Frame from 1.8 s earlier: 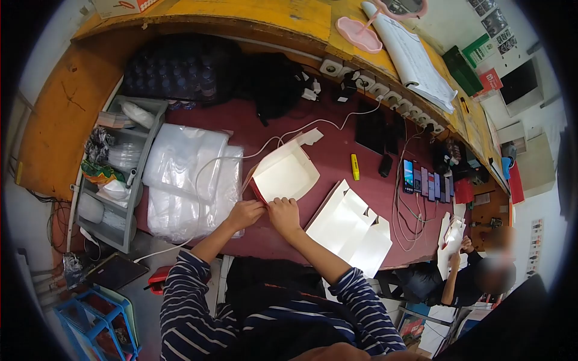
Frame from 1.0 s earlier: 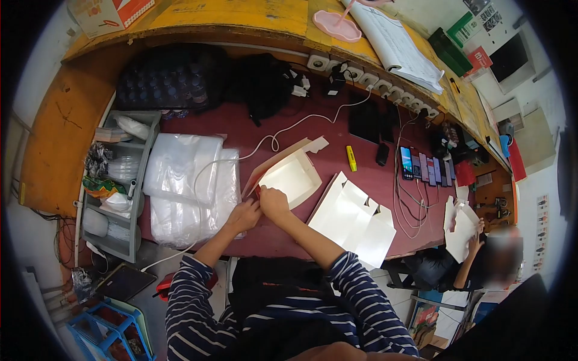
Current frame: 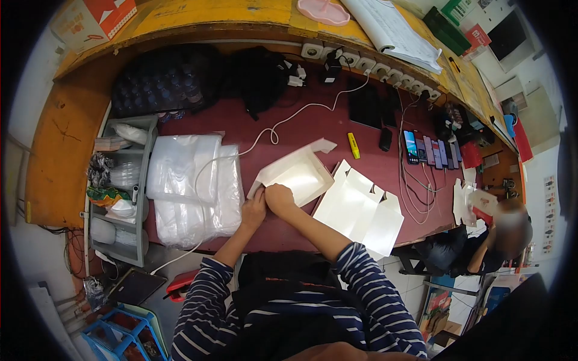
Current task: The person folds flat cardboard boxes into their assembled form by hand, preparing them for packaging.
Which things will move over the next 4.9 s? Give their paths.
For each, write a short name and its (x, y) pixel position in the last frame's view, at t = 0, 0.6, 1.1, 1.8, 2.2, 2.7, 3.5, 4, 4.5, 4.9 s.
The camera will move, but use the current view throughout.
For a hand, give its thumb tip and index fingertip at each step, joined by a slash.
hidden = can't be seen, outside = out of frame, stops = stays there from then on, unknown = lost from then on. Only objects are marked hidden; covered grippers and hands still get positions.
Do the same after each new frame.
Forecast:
red and white cardboard box: (297, 178) (291, 176) (272, 166) (278, 163) stops
red and white cardboard box: (359, 210) (359, 210) (359, 210) (355, 214) (376, 214) (358, 192) (353, 189) (341, 185) (344, 176) (351, 184)
left hand: (262, 199)/(264, 191) (282, 212)/(273, 200) (269, 206)/(260, 202) (335, 251)/(347, 235) (357, 222)/(352, 223) (367, 223)/(370, 212) (365, 211)/(364, 198) (371, 219)/(369, 197) (364, 206)/(361, 184) (363, 203)/(356, 184)
right hand: (269, 194)/(271, 195) (308, 159)/(318, 159) (322, 144)/(323, 140) (340, 255)/(340, 260) (339, 259)/(331, 265) (408, 243)/(411, 241) (393, 230)/(397, 235) (391, 225)/(393, 222) (384, 223)/(386, 219) (391, 223)/(393, 227)

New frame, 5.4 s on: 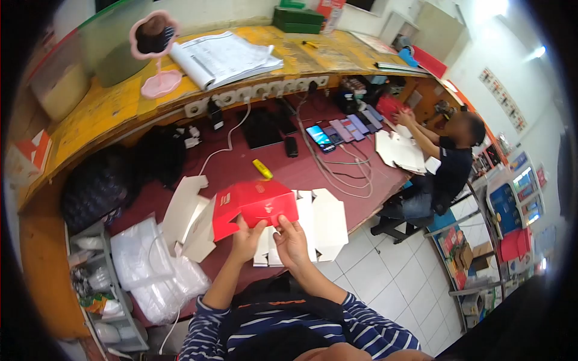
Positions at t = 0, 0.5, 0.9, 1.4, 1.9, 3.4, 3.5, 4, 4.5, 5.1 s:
red and white cardboard box: (253, 206) (290, 199) (277, 229) (273, 190) (263, 187) (225, 210) (211, 215) (197, 219) (200, 221) (204, 213)
left hand: (261, 222)/(256, 206) (243, 222)/(248, 210) (226, 225)/(235, 219) (236, 226)/(238, 250) (255, 227)/(257, 220) (218, 245)/(211, 236) (213, 259)/(205, 247) (198, 262)/(199, 258) (200, 262)/(199, 260) (190, 253)/(185, 242)
right hand: (282, 218)/(284, 215) (263, 242)/(268, 234) (321, 232)/(311, 218) (308, 219)/(308, 208) (303, 207)/(295, 198) (228, 255)/(230, 245) (219, 256)/(221, 250) (201, 253)/(205, 251) (196, 251)/(204, 250) (191, 242)/(196, 242)

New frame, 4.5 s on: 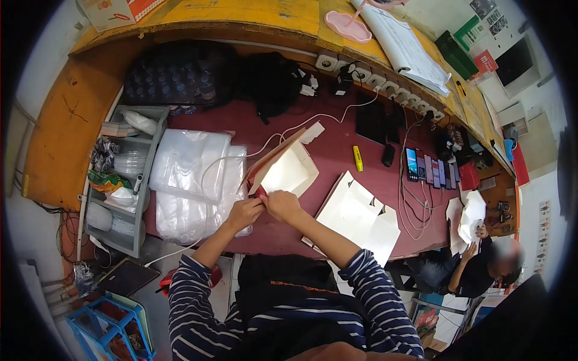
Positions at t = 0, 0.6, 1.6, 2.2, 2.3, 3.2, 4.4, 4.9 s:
red and white cardboard box: (356, 222) (356, 222) (356, 222) (356, 222) (356, 222) (361, 227) (399, 224) (381, 247)
left hand: (261, 211)/(262, 209) (254, 196)/(258, 183) (279, 210)/(264, 193) (277, 209)/(274, 197) (289, 212)/(283, 198) (341, 240)/(336, 239) (378, 215)/(392, 211) (363, 214)/(366, 213)
right hand: (265, 198)/(272, 201) (267, 187)/(269, 190) (304, 155)/(310, 160) (349, 212)/(351, 209) (364, 232)/(376, 230) (331, 255)/(334, 250) (399, 253)/(409, 246) (409, 271)/(404, 252)

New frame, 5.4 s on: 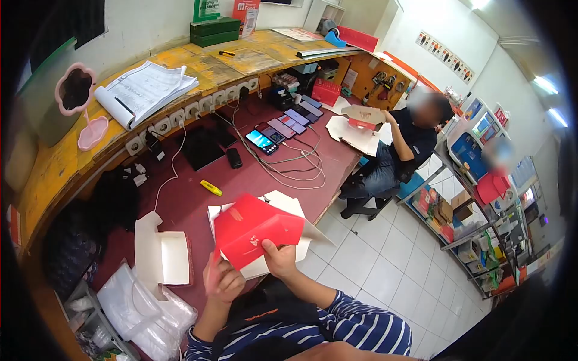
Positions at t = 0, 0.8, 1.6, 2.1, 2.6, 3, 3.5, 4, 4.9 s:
red and white cardboard box: (258, 232) (207, 221) (221, 227) (229, 240) (164, 250) (150, 259) (157, 260) (165, 257) (158, 258)
left hand: (208, 256)/(223, 256) (216, 250)/(206, 240) (191, 255)/(199, 248) (227, 274)/(214, 268) (191, 293)/(177, 283) (181, 297)/(179, 291) (183, 299)/(181, 294) (174, 292)/(168, 285) (185, 284)/(168, 285)
right hand: (266, 236)/(265, 231) (277, 212)/(261, 211) (231, 236)/(239, 220) (223, 245)/(225, 237) (191, 286)/(193, 280) (179, 287)/(182, 281) (183, 290)/(185, 285) (171, 283)/(176, 282) (163, 228)/(171, 226)

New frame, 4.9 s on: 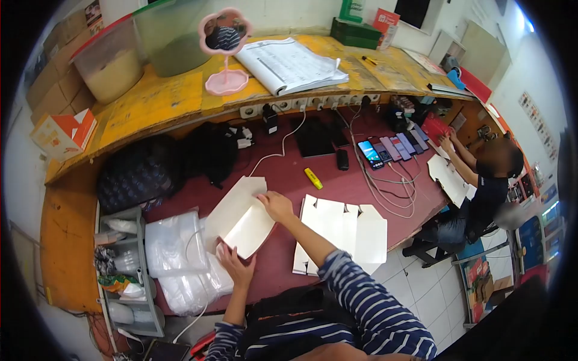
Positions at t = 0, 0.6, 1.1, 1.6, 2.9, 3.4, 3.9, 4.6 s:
red and white cardboard box: (343, 234) (340, 235) (342, 198) (357, 204) (382, 219) (340, 220) (345, 229) (340, 218)
left hand: (255, 256)/(240, 250) (332, 266)/(330, 258) (340, 228)/(342, 219) (349, 243)/(349, 230) (340, 228)/(356, 225) (316, 238)/(332, 232) (340, 248)/(333, 232) (310, 229)/(325, 226)
right hand: (260, 198)/(266, 198) (350, 257)/(336, 263) (369, 249)/(356, 250) (397, 251)/(408, 247) (351, 257)/(358, 248) (394, 242)/(385, 237) (365, 241)/(369, 233) (361, 235)/(367, 229)

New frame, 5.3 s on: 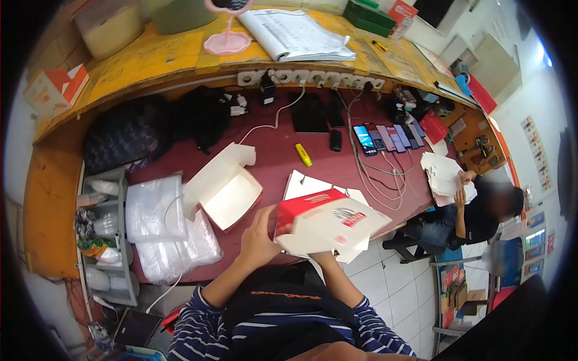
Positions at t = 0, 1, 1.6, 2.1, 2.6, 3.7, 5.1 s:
red and white cardboard box: (325, 221) (219, 190) (227, 184) (232, 190) (230, 194) stops
left hand: (287, 230)/(273, 212) (217, 236)/(216, 236) (222, 234)/(224, 229) (214, 229)/(208, 216) (221, 313)/(217, 308) (212, 295)/(212, 289) (210, 304)/(211, 298)
right hand: (293, 235)/(292, 222) (216, 230)/(223, 227) (216, 217)/(221, 215) (221, 207)/(229, 208) (245, 167)/(255, 174) (252, 162)/(260, 177) (243, 171)/(254, 180)

